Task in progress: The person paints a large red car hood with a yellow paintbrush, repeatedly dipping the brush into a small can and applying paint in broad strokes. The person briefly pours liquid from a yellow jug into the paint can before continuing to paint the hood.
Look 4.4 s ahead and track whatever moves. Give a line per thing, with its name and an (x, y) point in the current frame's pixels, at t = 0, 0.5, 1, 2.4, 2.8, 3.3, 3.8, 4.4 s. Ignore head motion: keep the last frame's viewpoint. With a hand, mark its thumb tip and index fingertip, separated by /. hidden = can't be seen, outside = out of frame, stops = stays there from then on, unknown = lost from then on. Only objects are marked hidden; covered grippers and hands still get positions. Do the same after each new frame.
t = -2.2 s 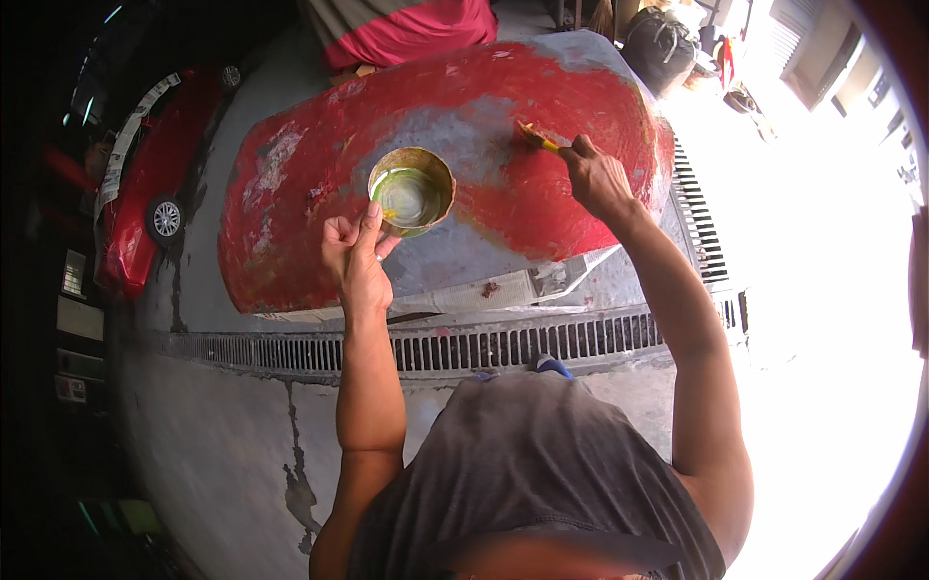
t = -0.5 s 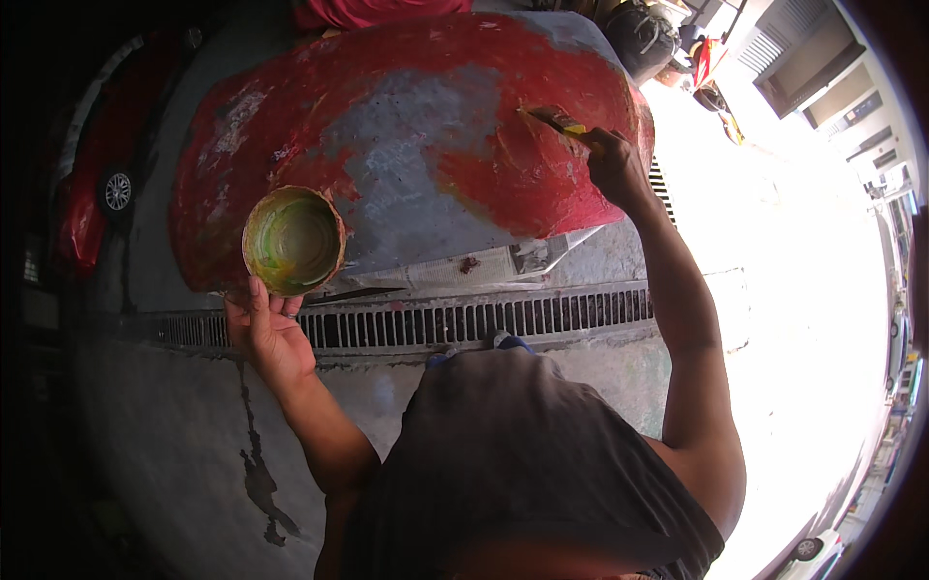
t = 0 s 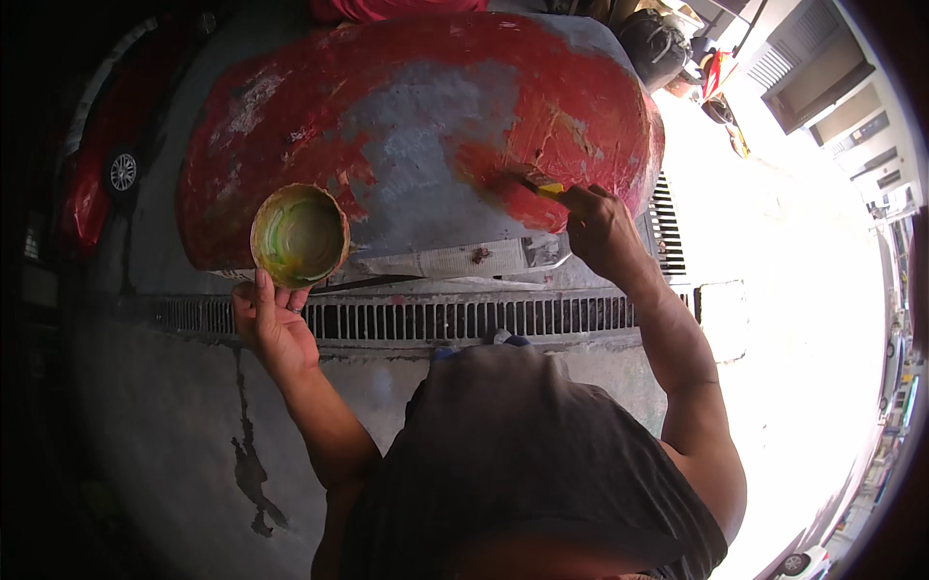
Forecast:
small green metal can: (299, 235) (322, 224) (364, 238) (432, 246) (415, 248) (495, 222) (555, 176) (567, 128)
yellow-handled paintbrush: (549, 190) (536, 215) (567, 181) (566, 98) (669, 158) (617, 104) (634, 140) (669, 89)
left hand: (256, 272)/(260, 272) (274, 256)/(273, 260) (315, 275)/(313, 282) (399, 295)/(399, 300) (383, 296)/(384, 299) (490, 270)/(482, 286) (557, 207)/(551, 234) (552, 142)/(541, 160)
right hand: (580, 214)/(560, 193) (557, 245)/(546, 224) (585, 210)/(574, 193) (586, 114)/(576, 107) (690, 168)/(685, 167) (640, 115)/(631, 109) (653, 148)/(641, 141) (688, 102)/(679, 86)

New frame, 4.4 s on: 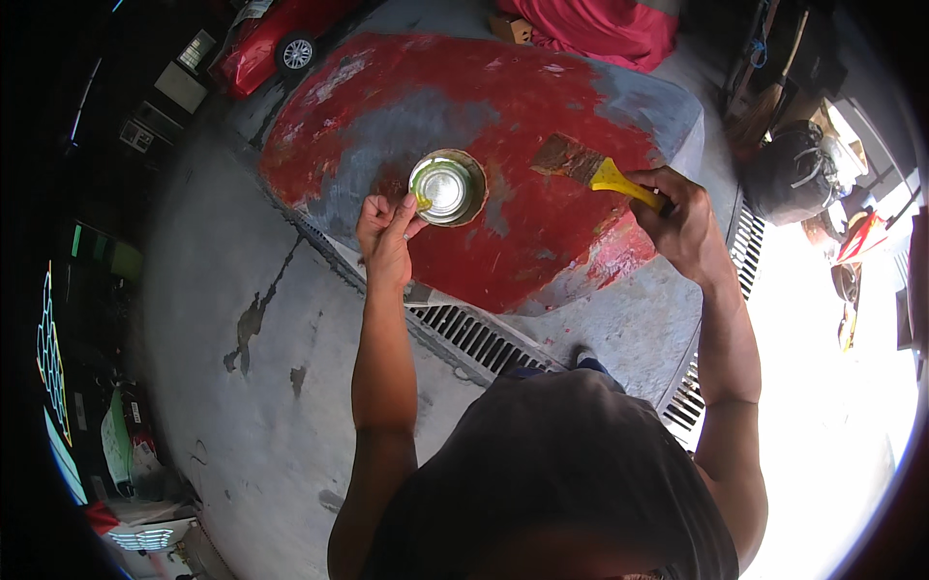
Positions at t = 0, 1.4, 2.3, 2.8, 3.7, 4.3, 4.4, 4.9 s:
small green metal can: (447, 188) (523, 189) (352, 280) (343, 312) (345, 304) (383, 285) (375, 292) (372, 300)
yellow-handled paintbrush: (605, 177) (573, 211) (576, 178) (546, 112) (609, 165) (539, 121) (551, 152) (615, 156)
left hand: (405, 197)/(387, 209) (486, 186)/(456, 189) (322, 312)/(324, 329) (318, 348)/(322, 365) (314, 339)/(321, 352) (348, 322)/(343, 341) (343, 329)/(339, 348) (341, 340)/(335, 359)
right hand: (638, 205)/(631, 177) (591, 242)/(587, 218) (605, 203)/(587, 185) (569, 116)/(558, 109) (627, 168)/(619, 159) (556, 133)/(549, 119) (573, 165)/(566, 151) (627, 167)/(628, 163)

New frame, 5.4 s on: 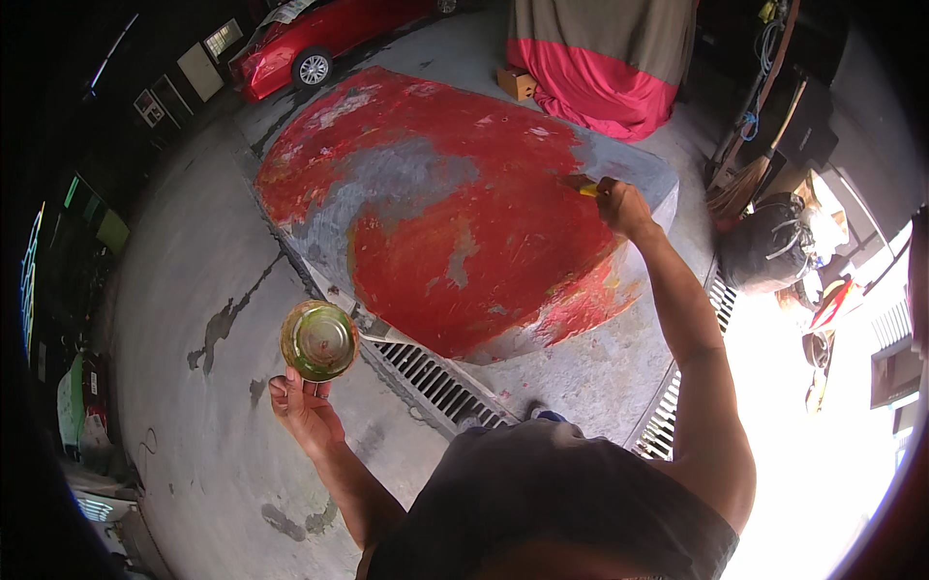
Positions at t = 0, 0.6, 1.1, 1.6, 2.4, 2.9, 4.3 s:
small green metal can: (319, 341) (339, 313) (445, 225) (425, 232) (456, 229) (480, 238) (490, 227)
yellow-handled paintbrush: (588, 190) (599, 232) (633, 225) (628, 242) (536, 258) (487, 251) (532, 266)
left hand: (288, 370)/(289, 388) (304, 340)/(300, 359) (409, 232)/(383, 246) (387, 239)/(369, 256) (418, 235)/(392, 249) (446, 241)/(417, 244) (467, 247)/(437, 225)
right hand: (601, 196)/(601, 189) (620, 238)/(612, 230) (656, 246)/(655, 240) (653, 258)/(645, 258) (566, 282)/(563, 268) (517, 275)/(508, 255) (561, 278)/(545, 265)

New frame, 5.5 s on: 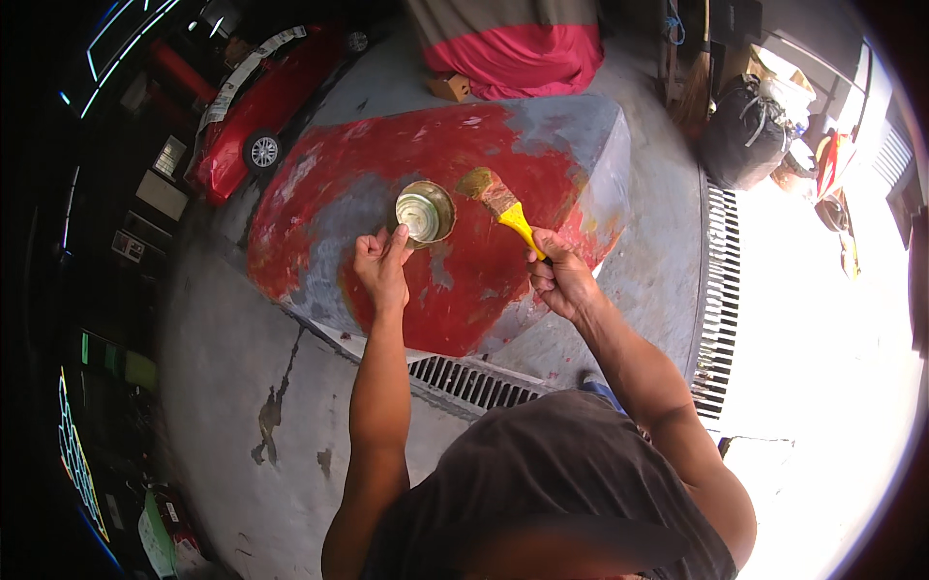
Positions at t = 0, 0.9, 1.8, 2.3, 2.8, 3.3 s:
small green metal can: (424, 212) (349, 346) (342, 399) (340, 398) (328, 389) (373, 377)
yellow-handled paintbrush: (512, 217) (538, 162) (514, 121) (533, 121) (554, 164) (564, 136)
left hand: (401, 230)/(378, 246) (337, 378)/(339, 398) (331, 430)/(339, 450) (329, 433)/(338, 449) (318, 424)/(326, 435) (375, 417)/(387, 416)
right hand: (540, 232)/(528, 230) (556, 174)/(547, 168) (526, 118)/(523, 117) (546, 120)/(544, 123) (566, 161)/(565, 161) (586, 136)/(577, 133)

